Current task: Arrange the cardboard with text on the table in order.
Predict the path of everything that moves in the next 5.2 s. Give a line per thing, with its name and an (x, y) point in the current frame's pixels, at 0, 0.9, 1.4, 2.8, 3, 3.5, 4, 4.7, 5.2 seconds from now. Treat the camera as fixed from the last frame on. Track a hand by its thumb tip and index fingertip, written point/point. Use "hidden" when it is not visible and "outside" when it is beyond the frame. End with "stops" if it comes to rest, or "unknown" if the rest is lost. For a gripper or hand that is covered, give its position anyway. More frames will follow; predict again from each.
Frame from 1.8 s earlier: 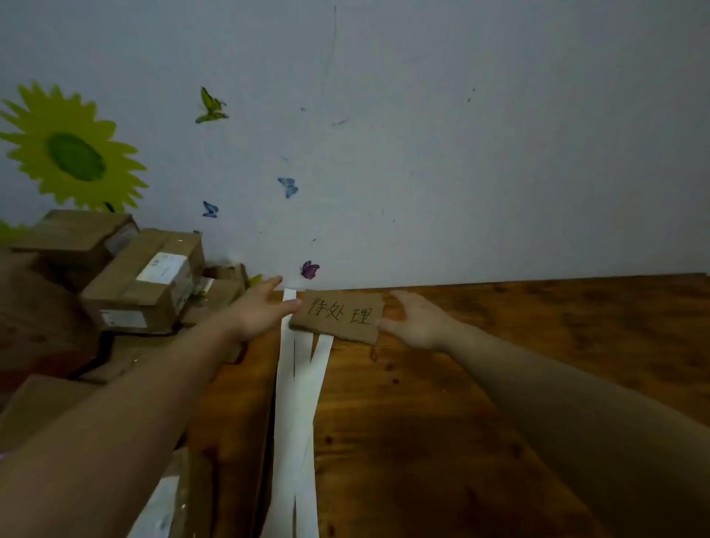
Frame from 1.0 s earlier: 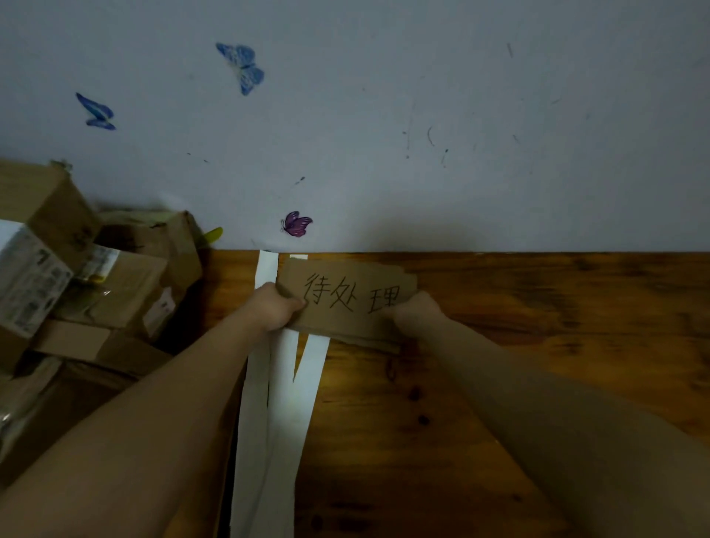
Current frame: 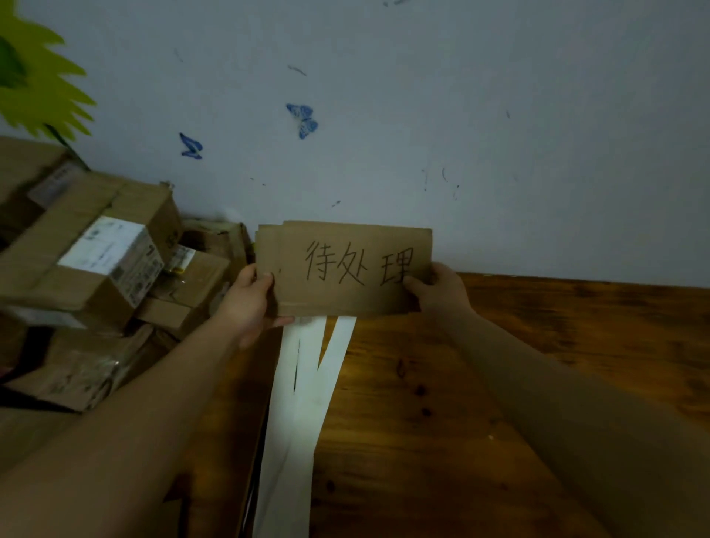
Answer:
cardboard sign reading 待处理: (357, 267) (393, 304) (389, 289) stops
cardboard sign reading 处理中: hidden (280, 234) (336, 250) (518, 304) (526, 301) (528, 295) stops
cardboard sign reading 已完成: hidden hidden hidden (448, 264) (464, 271) (634, 262) outside (707, 312) (706, 313)
left hand: (268, 271)/(274, 259) (219, 238)/(223, 228) (277, 248)/(281, 243) (439, 275)/(425, 264) (452, 280)/(439, 268) (557, 256)/(554, 252) (638, 264)/(634, 260) (681, 296)/(677, 294) outside
right hand: (407, 277)/(414, 263) (408, 336)/(413, 312) (395, 259)/(398, 261) (564, 342)/(555, 316) (571, 301)/(560, 297) outside outside outside outside

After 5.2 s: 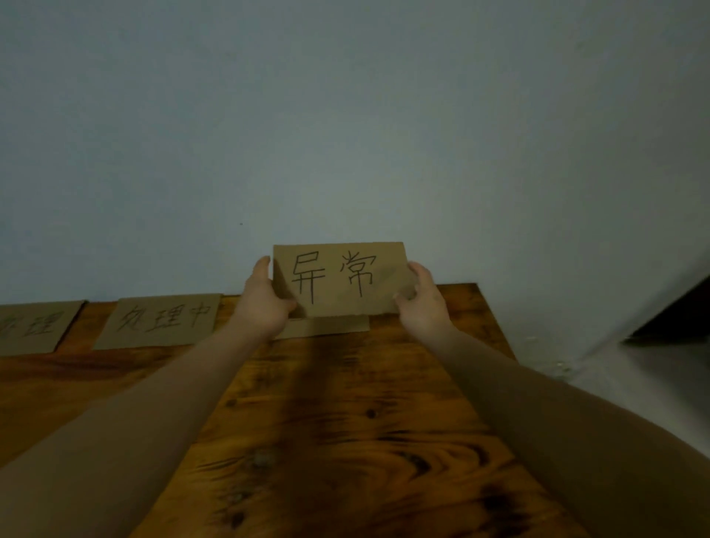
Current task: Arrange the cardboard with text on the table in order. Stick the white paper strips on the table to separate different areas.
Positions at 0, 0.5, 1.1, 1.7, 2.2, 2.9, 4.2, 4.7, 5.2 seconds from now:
cardboard sign reading 异常: (341, 280) (449, 318) (453, 303) stops
left hand: (293, 301)/(274, 258) (426, 340)/(416, 310) (432, 313)/(413, 289) (98, 442)/(46, 390) unknown
right hand: (398, 294)/(404, 260) (488, 337)/(495, 316) (470, 309)/(476, 294) (231, 368)/(255, 319) outside outside outside outside outside

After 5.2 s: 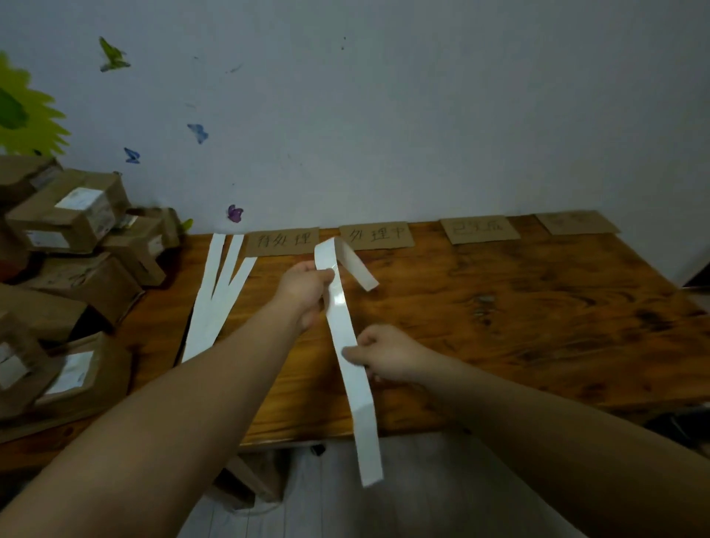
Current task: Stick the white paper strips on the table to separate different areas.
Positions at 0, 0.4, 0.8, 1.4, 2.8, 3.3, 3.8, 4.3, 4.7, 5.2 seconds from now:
white paper strip: (339, 316) (354, 279) (339, 274) (345, 315) (342, 320) stops
white paper strip: (220, 311) (220, 311) (220, 311) (220, 311) (197, 357) (246, 318) (390, 288) (457, 277) (467, 307) (462, 296)
left hand: (332, 274)/(330, 267) (347, 234)/(345, 231) (330, 229)/(331, 222) (342, 292)/(341, 270) (194, 365)/(195, 365) (241, 298)/(242, 296) (389, 237)/(385, 235) (438, 207)/(436, 205) (451, 255)/(434, 242) (455, 258)/(439, 241)
right hand: (341, 350)/(349, 355) (356, 297)/(360, 304) (342, 299)/(347, 294) (341, 323)/(341, 309) (186, 395)/(198, 395) (240, 329)/(245, 342) (395, 310)/(401, 320) (461, 283)/(460, 286) (473, 302)/(467, 300) (464, 299)/(457, 286)

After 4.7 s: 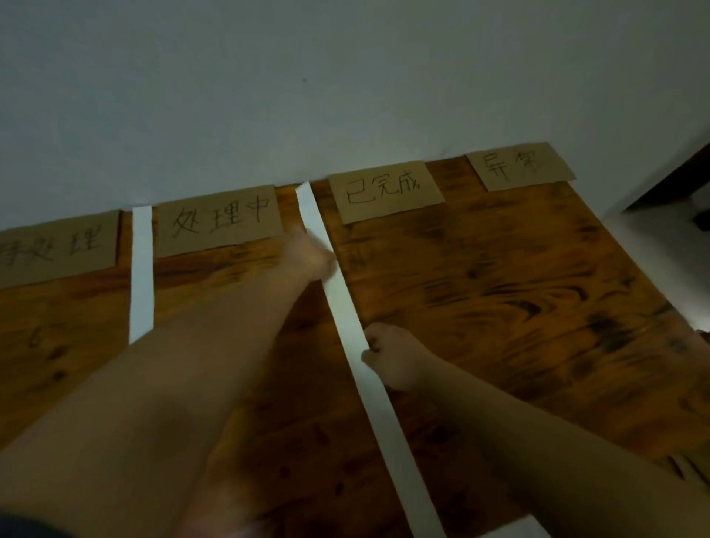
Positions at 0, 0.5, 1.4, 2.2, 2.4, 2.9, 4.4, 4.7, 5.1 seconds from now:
white paper strip: (357, 349) (352, 328) (361, 319) stops
white paper strip: hidden hidden outside outside outside outside (507, 421) (575, 280) (616, 279)
left hand: (332, 257)/(308, 233) (340, 261)/(318, 227) outside outside outside outside (513, 267)/(493, 252) (532, 131)/(523, 127) (549, 184)/(534, 172)
right hand: (361, 350)/(356, 339) (347, 345)/(340, 316) outside outside outside outside (504, 480)/(501, 467) (610, 363)/(577, 351) (628, 298)/(605, 300)

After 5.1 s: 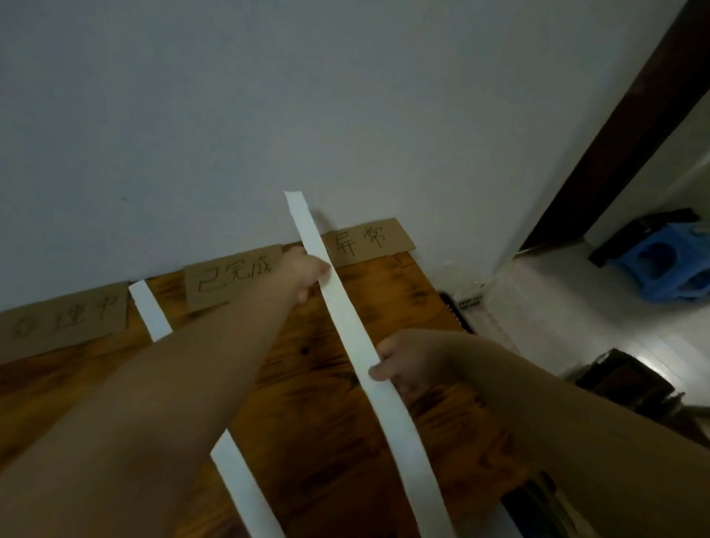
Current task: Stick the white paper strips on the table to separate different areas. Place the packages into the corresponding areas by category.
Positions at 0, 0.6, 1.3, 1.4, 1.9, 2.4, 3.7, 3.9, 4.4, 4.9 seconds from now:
white paper strip: (220, 444) (220, 444) (211, 432) (205, 435) (166, 459) (88, 482) stops
white paper strip: (362, 355) (359, 370) (358, 364) stops
left hand: (327, 271)/(322, 259) (347, 334)/(335, 304) (222, 381)/(202, 357) (214, 382)/(201, 354) (194, 398)/(188, 363) outside unknown
right hand: (367, 372)/(368, 372) (368, 404)/(354, 374) (340, 381)/(340, 350) (337, 382)/(340, 350) (331, 384)/(338, 350) (160, 396)/(176, 344) unknown

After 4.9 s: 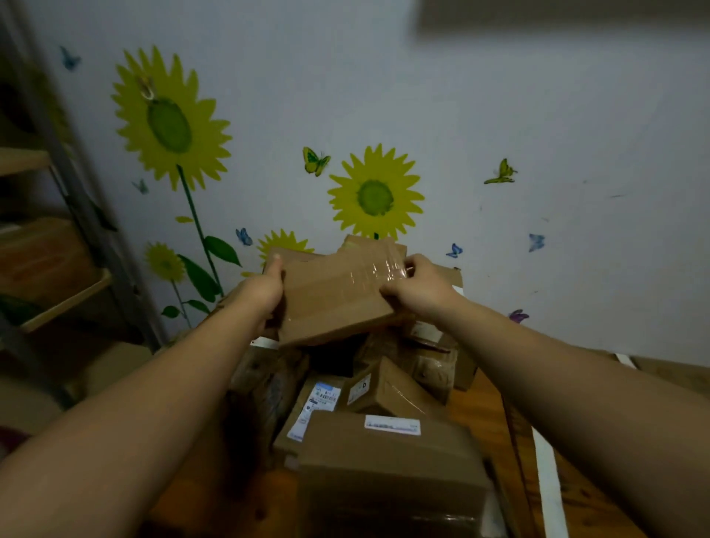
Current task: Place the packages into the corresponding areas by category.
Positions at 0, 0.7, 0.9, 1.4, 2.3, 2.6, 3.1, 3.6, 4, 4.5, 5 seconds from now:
cardboard package with red dots: (342, 293) (569, 299) (670, 351) outside outside outside outside outside outside outside hidden
left hand: (278, 253)/(277, 283) (449, 332)/(431, 294) (520, 363)/(500, 319) outside outside outside outside outside outside outside outside
right hand: (381, 283)/(397, 266) (614, 346)/(637, 285) outside outside unknown

